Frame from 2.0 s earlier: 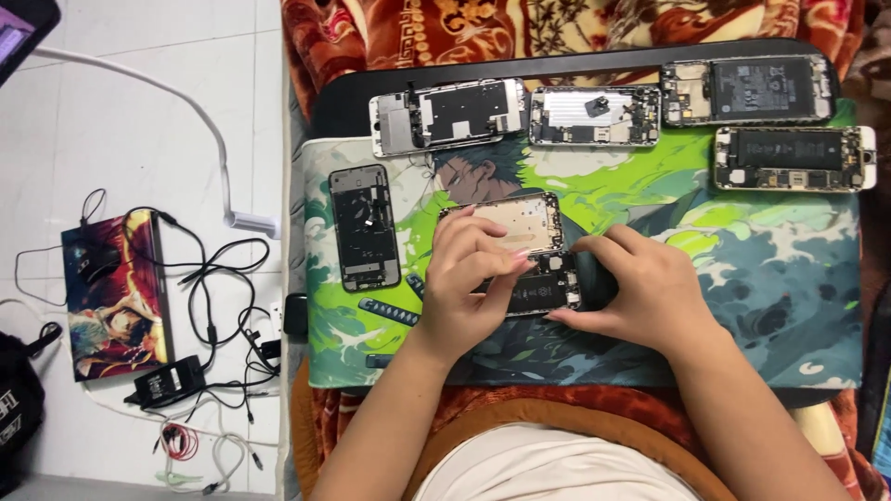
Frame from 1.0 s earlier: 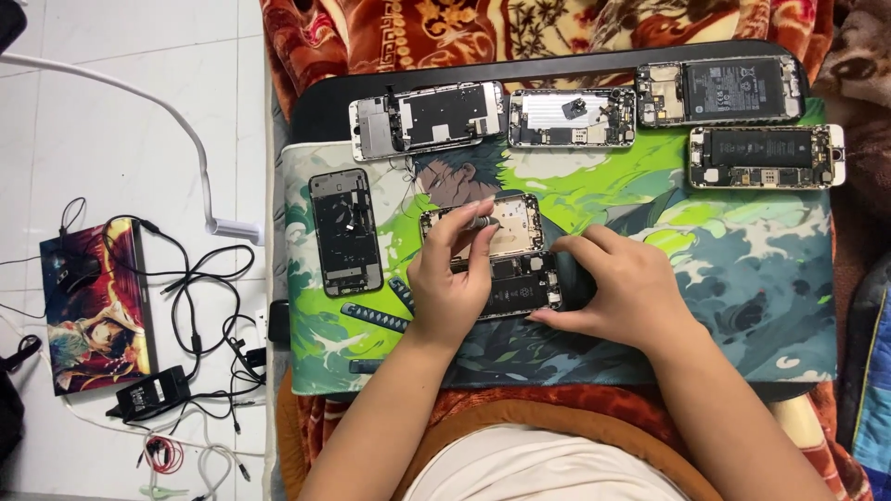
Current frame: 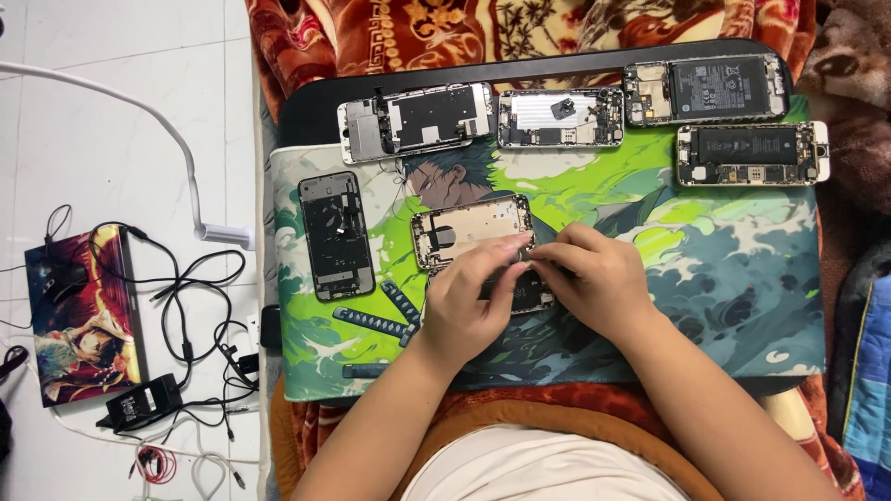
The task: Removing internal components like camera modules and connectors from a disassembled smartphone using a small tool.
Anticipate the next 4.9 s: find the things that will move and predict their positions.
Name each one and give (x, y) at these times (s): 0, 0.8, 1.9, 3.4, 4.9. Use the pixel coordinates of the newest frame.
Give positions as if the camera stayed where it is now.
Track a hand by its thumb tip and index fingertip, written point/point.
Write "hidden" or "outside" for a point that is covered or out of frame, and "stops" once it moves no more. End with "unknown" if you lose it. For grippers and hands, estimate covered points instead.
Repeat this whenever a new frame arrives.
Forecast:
small grey precision screwdriver: (521, 255) (527, 262) (495, 245) hidden hidden
left hand: (528, 258)/(518, 240) (533, 268)/(531, 243) (499, 246)/(471, 203) (564, 287)/(572, 285) (566, 298)/(571, 296)
right hand: (542, 256)/(536, 254) (532, 310)/(553, 253) (521, 307)/(542, 245) (528, 305)/(544, 246) (533, 303)/(545, 245)

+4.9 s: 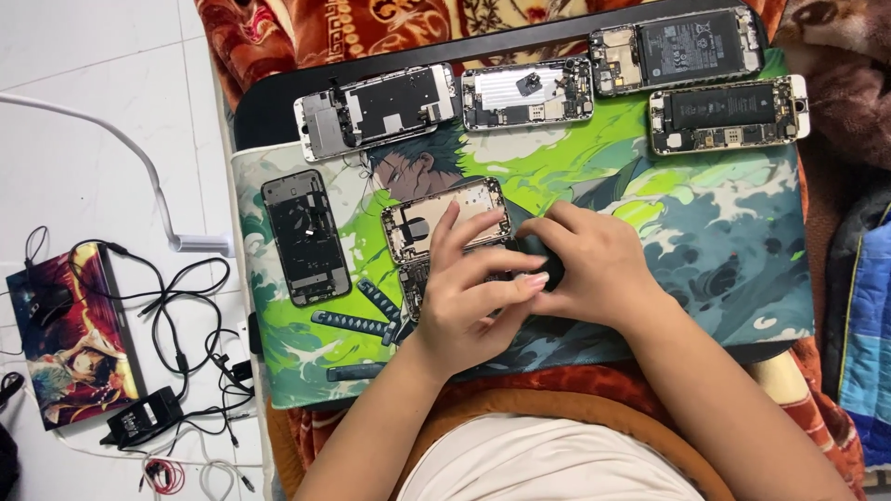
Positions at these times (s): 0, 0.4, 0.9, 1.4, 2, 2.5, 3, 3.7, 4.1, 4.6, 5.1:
small grey precision screwdriver: hidden hidden (423, 222) (446, 212) (484, 235) (483, 234) (481, 235) (478, 235) (481, 237) (481, 238) (485, 245)
left hand: (542, 286)/(545, 285) (521, 277)/(543, 276) (413, 225)/(398, 202) (440, 213)/(439, 193) (479, 233)/(467, 213) (475, 236)/(463, 214) (473, 236)/(461, 213) (470, 233)/(457, 213) (469, 235)/(457, 215) (470, 235)/(458, 216) (474, 241)/(465, 222)
right hand: (514, 290)/(522, 230) (512, 292)/(522, 232) (506, 297)/(521, 229) (505, 295)/(519, 233) (518, 241)/(519, 239) (518, 240)/(519, 240) (519, 238)/(521, 239) (517, 242)/(519, 240) (518, 243)/(520, 242) (520, 242)/(518, 241) (514, 292)/(519, 236)

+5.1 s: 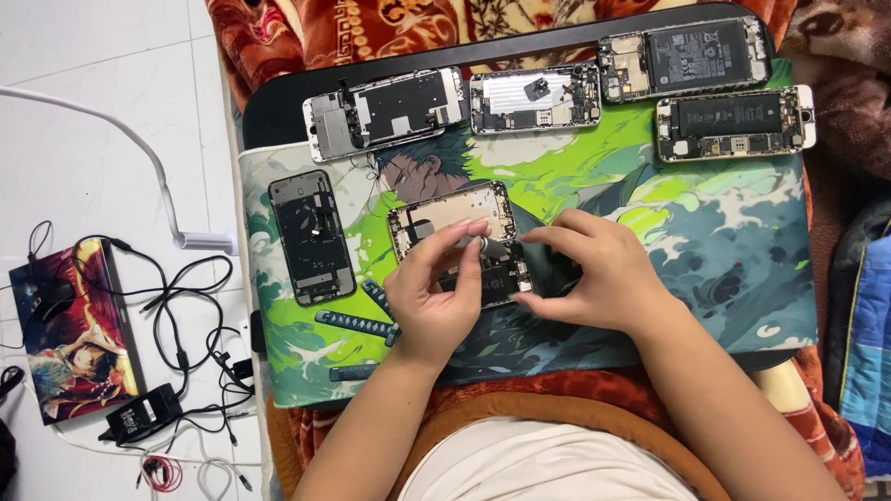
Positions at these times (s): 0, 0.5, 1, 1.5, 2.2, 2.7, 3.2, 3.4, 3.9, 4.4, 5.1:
small grey precision screwdriver: (489, 246) (505, 251) hidden hidden hidden hidden (437, 240) (417, 231) (442, 254) (445, 253) (449, 253)
left hand: (478, 242)/(469, 223) (501, 245)/(504, 228) (529, 258)/(543, 250) (552, 260)/(561, 254) (523, 259)/(542, 256) (534, 259)/(558, 239) (442, 244)/(425, 218) (414, 249)/(395, 226) (442, 249)/(433, 228) (447, 248)/(447, 234) (444, 272)/(459, 244)
right hand: (517, 293)/(522, 238) (517, 301)/(534, 246) (516, 301)/(538, 244) (517, 293)/(538, 246) (516, 299)/(534, 243) (519, 298)/(539, 238) (513, 298)/(532, 239) (508, 296)/(522, 231) (495, 300)/(492, 230) (493, 300)/(496, 239) (496, 299)/(498, 238)

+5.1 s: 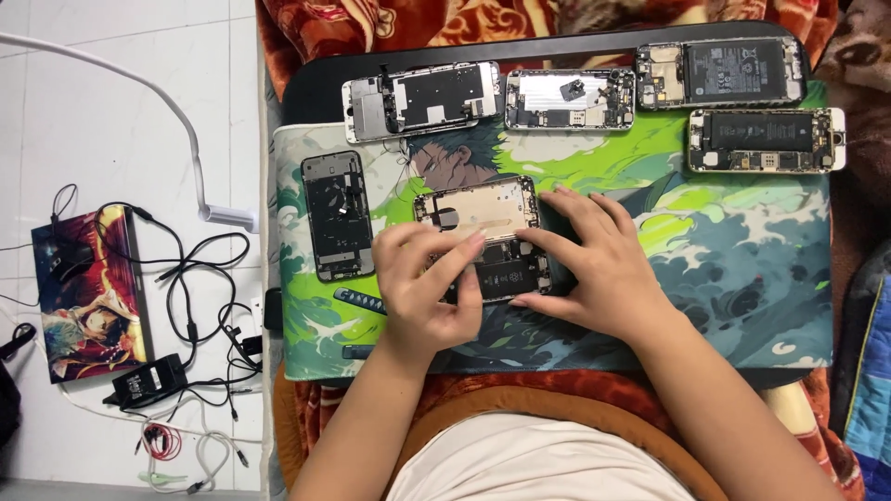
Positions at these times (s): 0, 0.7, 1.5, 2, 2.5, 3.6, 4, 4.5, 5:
small grey precision screwdriver: (477, 246) (481, 246) (503, 248) (503, 246) hidden (506, 244) (507, 246) (510, 250) (512, 253)
left hand: (470, 264)/(488, 238) (478, 257)/(488, 222) (507, 252)/(502, 228) (504, 249)/(503, 220) (496, 274)/(529, 244) (504, 250)/(500, 220) (510, 258)/(519, 226) (510, 254)/(523, 223) (518, 259)/(505, 231)
right hand: (515, 297)/(523, 236) (512, 309)/(523, 237) (551, 242)/(550, 242) (547, 247)/(548, 248) (548, 250)/(549, 249) (543, 252)/(538, 250) (546, 252)/(543, 250) (546, 254)/(541, 252) (538, 255)/(536, 254)

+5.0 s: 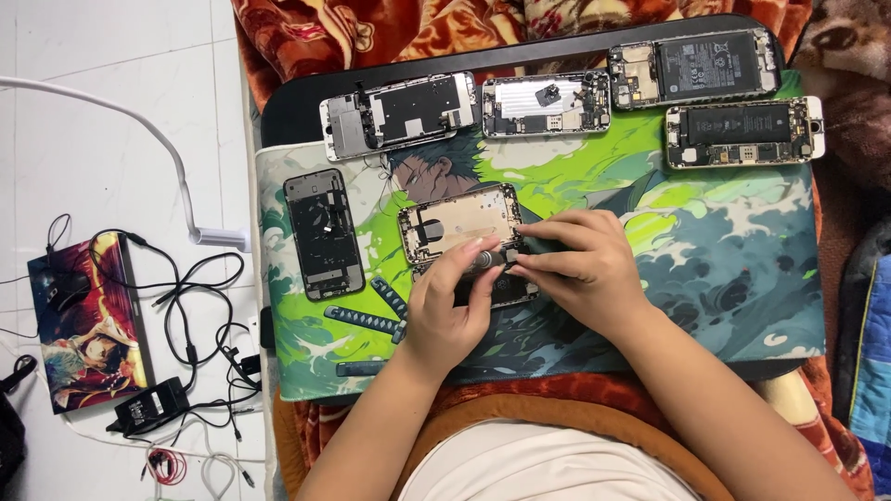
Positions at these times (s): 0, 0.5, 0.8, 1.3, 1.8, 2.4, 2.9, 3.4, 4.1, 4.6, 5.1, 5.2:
small grey precision screwdriver: (490, 259) (494, 260) (502, 259) hidden hidden hidden hidden hidden (494, 258) (513, 268) hidden hidden
left hand: (498, 264)/(481, 237) (503, 266)/(491, 239) (505, 266)/(502, 241) (507, 267)/(514, 244) (509, 268)/(514, 244) (510, 271)/(525, 251) (492, 297)/(526, 262) (498, 271)/(515, 246) (501, 263)/(481, 236) (517, 276)/(518, 252) stops
right hand: (519, 259)/(518, 258) (547, 236)/(536, 237) (536, 246)/(538, 250) (535, 248)/(535, 249) (534, 247)/(533, 247) (534, 249)/(533, 251) (534, 249)/(534, 251) (534, 249)/(533, 249) (521, 256)/(519, 259) (538, 241)/(538, 242) stops

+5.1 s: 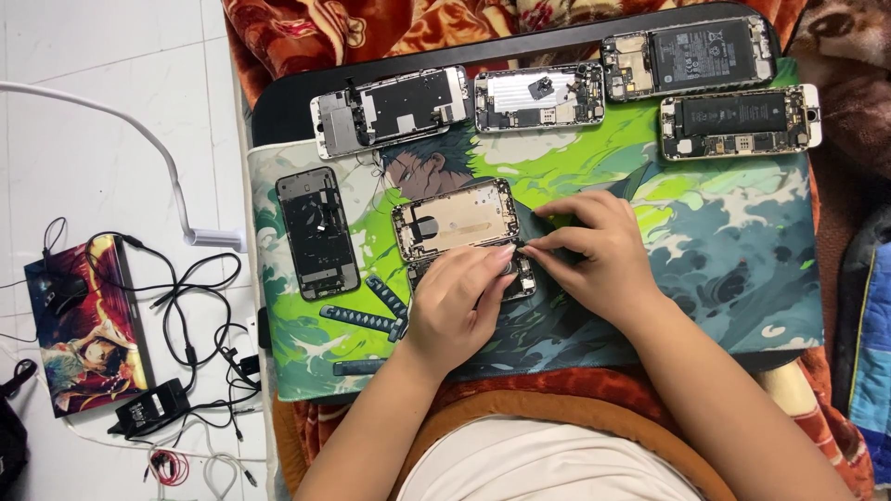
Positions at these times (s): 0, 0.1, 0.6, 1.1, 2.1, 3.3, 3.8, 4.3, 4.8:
left hand: (510, 272)/(515, 247) (509, 272)/(516, 247) (508, 270)/(521, 245) (498, 297)/(531, 265) (500, 308)/(537, 271) (502, 281)/(490, 256) (516, 293)/(529, 274) (514, 335)/(552, 312) (516, 299)/(534, 277)

